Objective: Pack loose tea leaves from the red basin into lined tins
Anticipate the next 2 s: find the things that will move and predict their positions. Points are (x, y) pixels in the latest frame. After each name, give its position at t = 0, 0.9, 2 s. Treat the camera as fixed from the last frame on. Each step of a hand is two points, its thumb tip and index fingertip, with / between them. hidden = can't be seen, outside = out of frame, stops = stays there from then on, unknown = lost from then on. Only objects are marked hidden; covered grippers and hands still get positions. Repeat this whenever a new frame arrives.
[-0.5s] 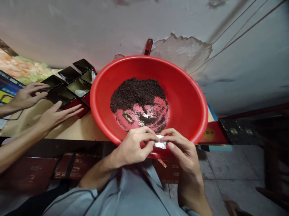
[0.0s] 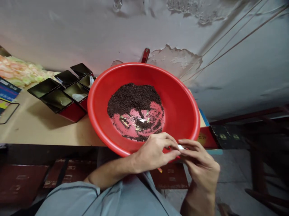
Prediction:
crumpled white tissue: (181, 148) (171, 150) (151, 153)
left hand: (180, 151)/(182, 150) (169, 149)/(171, 148) (150, 156)/(152, 152)
right hand: (179, 152)/(179, 149) (173, 153)/(176, 156) (150, 153)/(158, 154)

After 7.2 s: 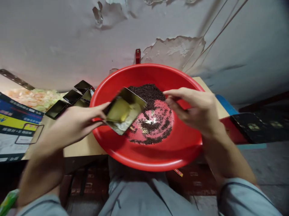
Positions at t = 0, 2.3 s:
right hand: (168, 102)/(162, 98) (141, 122)/(139, 126)

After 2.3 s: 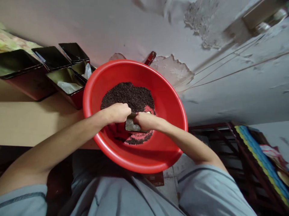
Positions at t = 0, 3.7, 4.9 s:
left hand: (125, 115)/(124, 118) (124, 107)/(123, 105) (135, 112)/(125, 109)
right hand: (139, 123)/(136, 126) (144, 122)/(140, 109) (147, 105)/(145, 102)

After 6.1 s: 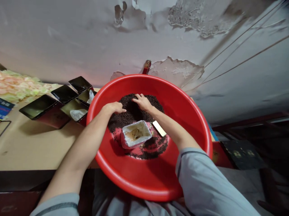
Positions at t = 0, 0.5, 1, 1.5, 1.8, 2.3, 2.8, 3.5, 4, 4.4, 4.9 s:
left hand: (126, 111)/(120, 112) (126, 113)/(120, 114) (126, 114)/(122, 113) (126, 113)/(125, 109) (127, 113)/(126, 108) (125, 113)/(123, 108) (125, 113)/(124, 108) (128, 115)/(125, 117) (123, 114)/(119, 114) stops
right hand: (138, 103)/(132, 100) (143, 128)/(131, 127) (138, 128)/(134, 128) (148, 119)/(141, 105) (144, 103)/(138, 97) (143, 104)/(139, 99) (143, 127)/(133, 123) (145, 114)/(138, 107) (129, 111)/(119, 107) (125, 107)/(121, 105) (137, 113)/(129, 111)

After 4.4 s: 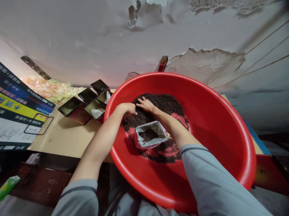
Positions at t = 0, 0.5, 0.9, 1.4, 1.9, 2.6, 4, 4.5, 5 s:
left hand: (137, 115)/(134, 115) (138, 115)/(134, 114) (137, 115)/(134, 114) (138, 113)/(136, 112) (137, 112)/(137, 110) (133, 112)/(137, 109) (133, 115)/(139, 109) (133, 115)/(140, 110) (135, 116)/(140, 111)
right hand: (140, 106)/(135, 105) (151, 113)/(143, 111) (152, 135)/(145, 132) (164, 122)/(154, 114) (147, 100)/(142, 98) (148, 105)/(143, 98) (153, 136)/(143, 134) (148, 140)/(143, 142) unknown

